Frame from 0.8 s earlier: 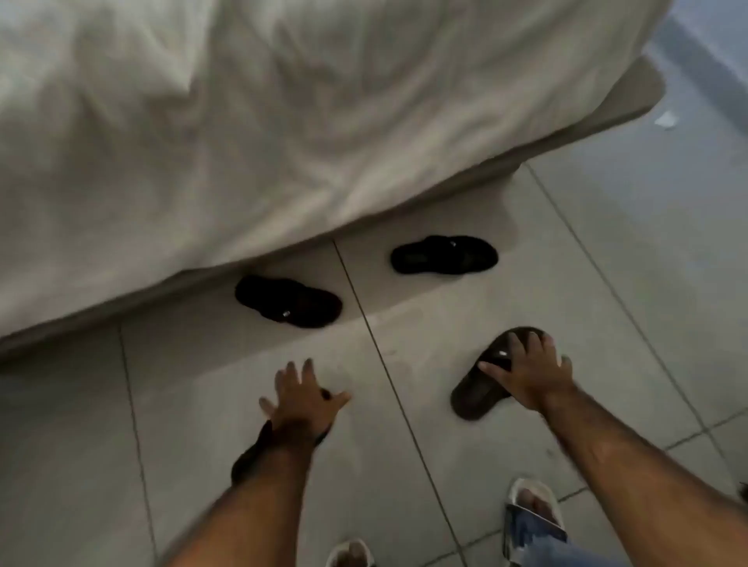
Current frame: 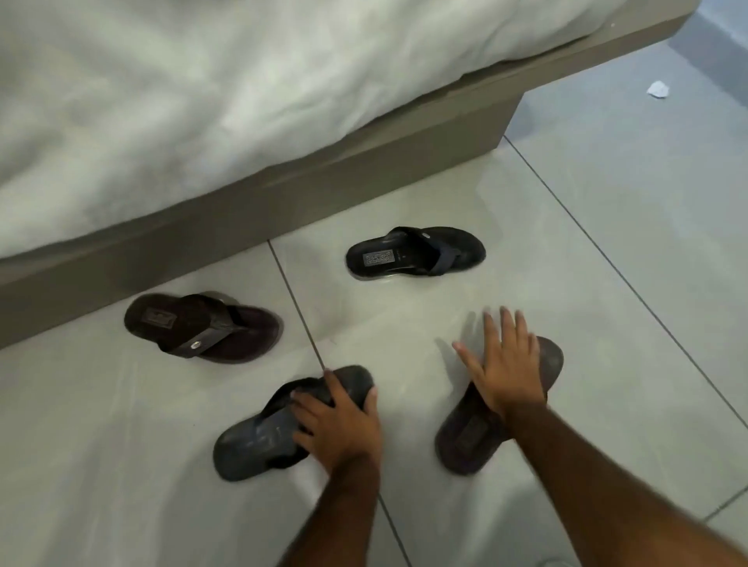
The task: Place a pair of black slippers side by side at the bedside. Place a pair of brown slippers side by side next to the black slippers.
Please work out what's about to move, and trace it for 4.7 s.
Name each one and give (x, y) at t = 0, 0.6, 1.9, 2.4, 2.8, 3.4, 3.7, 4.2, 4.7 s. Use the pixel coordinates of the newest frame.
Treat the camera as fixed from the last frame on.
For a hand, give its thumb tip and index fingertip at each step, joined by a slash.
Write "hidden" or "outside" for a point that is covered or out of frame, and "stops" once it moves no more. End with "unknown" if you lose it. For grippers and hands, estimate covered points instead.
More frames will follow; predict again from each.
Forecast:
black slipper: (292, 423) (364, 312) (375, 264) (377, 265) (380, 282) stops
black slipper: (416, 253) (411, 262) (429, 239) (427, 238) (432, 254) (435, 262) stops
brown slipper: (205, 327) (205, 327) (205, 327) (205, 327) (205, 327) (205, 327) (201, 324) (199, 326) (184, 363)
brown slipper: (496, 407) (496, 407) (496, 407) (496, 407) (496, 407) (497, 405) (463, 447) (339, 425) (283, 373)
left hand: (375, 392)/(326, 376) (433, 331)/(407, 310) (404, 287)/(399, 250) (406, 288)/(401, 251) (410, 306)/(405, 267) (289, 310)/(248, 287) (251, 324)/(210, 312) (236, 328)/(207, 309) (206, 383)/(188, 350)
right hand: (460, 342)/(490, 313) (432, 282)/(437, 256) (433, 270)/(438, 246) (430, 268)/(434, 244) (436, 290)/(441, 262) (505, 397)/(515, 352) (473, 430)/(470, 399) (346, 405)/(362, 394) (290, 363)/(306, 331)

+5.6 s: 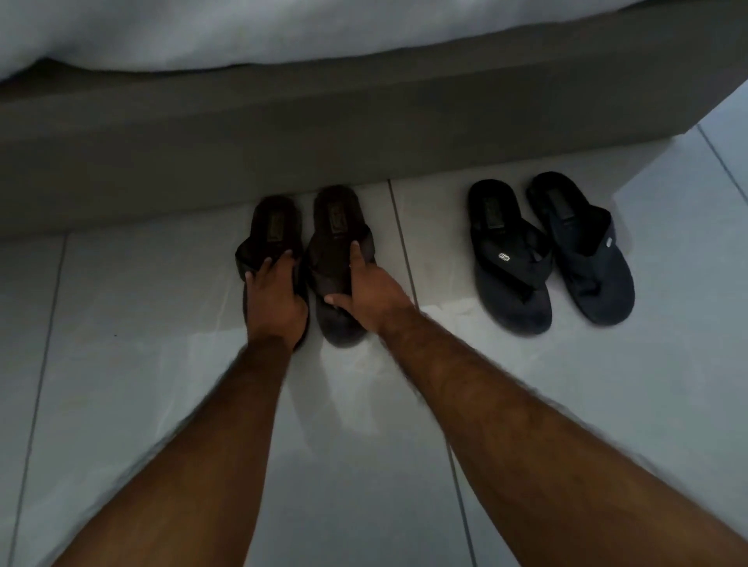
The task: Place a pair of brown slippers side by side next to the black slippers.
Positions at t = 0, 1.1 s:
brown slipper: (275, 270) (263, 308)
brown slipper: (340, 265) (331, 305)
left hand: (289, 295)/(286, 252) (284, 317)/(279, 302)
right hand: (327, 296)/(358, 242) (323, 336)/(334, 279)

